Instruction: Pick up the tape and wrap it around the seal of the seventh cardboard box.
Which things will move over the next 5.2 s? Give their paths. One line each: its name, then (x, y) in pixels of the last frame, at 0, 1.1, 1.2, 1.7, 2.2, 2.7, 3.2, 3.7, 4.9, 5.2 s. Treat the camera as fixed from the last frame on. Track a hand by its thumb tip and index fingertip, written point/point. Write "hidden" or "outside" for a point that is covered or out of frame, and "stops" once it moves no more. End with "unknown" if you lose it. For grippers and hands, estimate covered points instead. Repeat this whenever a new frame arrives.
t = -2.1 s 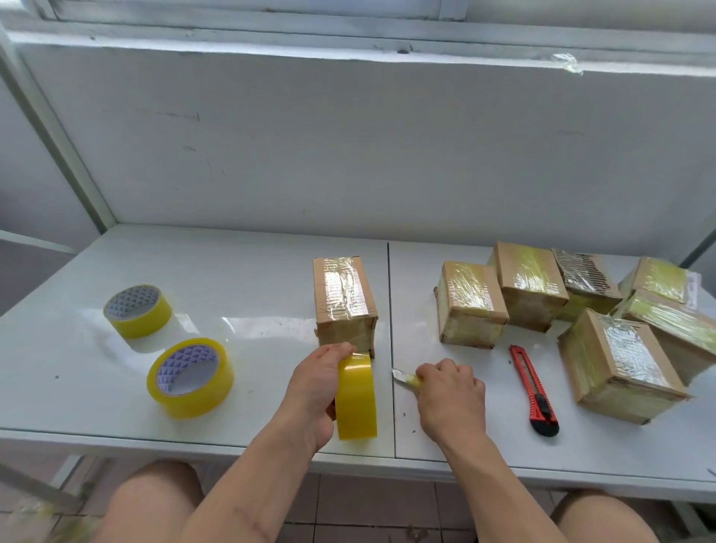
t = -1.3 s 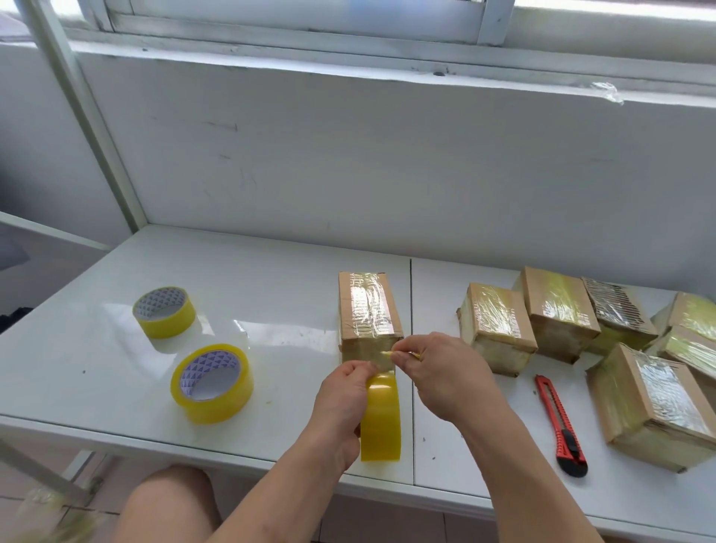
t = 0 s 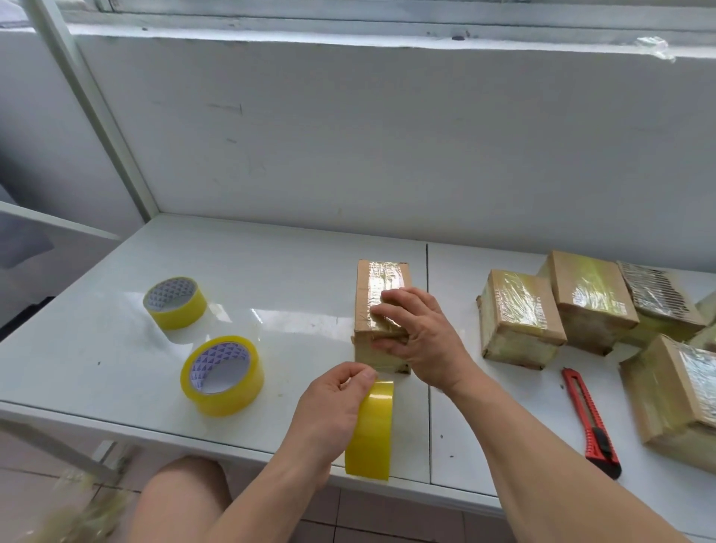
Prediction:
yellow packing tape roll: (370, 431) (375, 423) (376, 423) (380, 422) (376, 420) (372, 421) (284, 380) (301, 383) stops
taped cardboard box: (383, 313) (383, 313) (383, 313) (383, 313) (383, 313) (383, 313) (383, 313) (383, 313) (370, 345) (379, 352)
left hand: (366, 363)/(377, 375) (377, 372)/(384, 338) (379, 370)/(372, 329) (380, 372)/(385, 370) (379, 366)/(383, 362) (373, 385)/(364, 370) (329, 386)/(323, 350) (348, 254)/(335, 256) (404, 254)/(384, 268) (408, 282)/(377, 292)
right hand: (376, 343)/(376, 308) (400, 363)/(386, 368) (403, 362)/(386, 365) (400, 361)/(390, 359) (390, 374)/(383, 357) (379, 365)/(373, 363) (381, 326)/(372, 325) (416, 285)/(417, 288) (413, 325)/(404, 343) (424, 317)/(397, 343)

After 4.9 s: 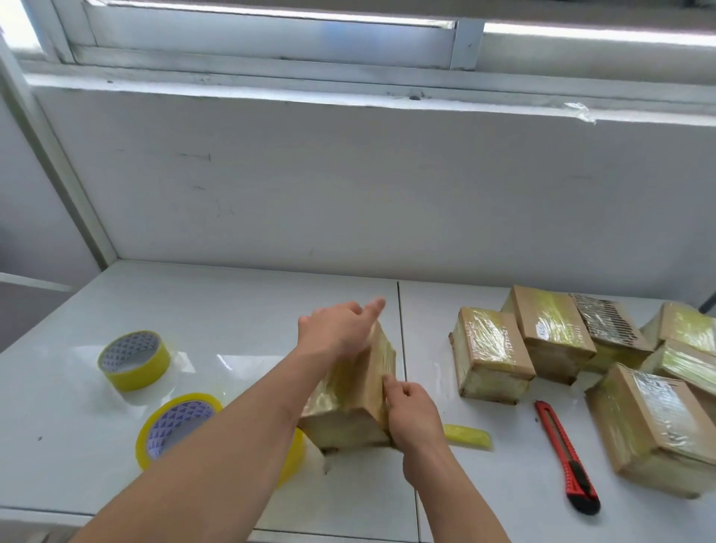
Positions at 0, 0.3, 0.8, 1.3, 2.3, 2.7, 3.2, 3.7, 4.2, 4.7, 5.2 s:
taped cardboard box: (349, 394) (359, 401) (355, 405) (355, 399) (367, 394) (368, 397) (361, 408) (347, 415) (347, 416) (399, 369) (441, 339)
left hand: (378, 298)/(359, 311) (383, 325)/(352, 335) (386, 326)/(357, 344) (354, 315)/(346, 340) (391, 318)/(366, 340) (393, 317)/(366, 340) (379, 314)/(372, 334) (371, 332)/(346, 358) (339, 348)/(317, 340) (372, 317)/(358, 322) (404, 319)/(387, 325)
right hand: (391, 369)/(383, 388) (401, 361)/(376, 389) (352, 376)/(394, 363) (362, 373)/(392, 371) (381, 364)/(378, 379) (360, 372)/(383, 378) (387, 383)/(383, 394) (360, 392)/(377, 392) (357, 398)/(364, 393) (410, 363)/(416, 352) (454, 335)/(456, 334)

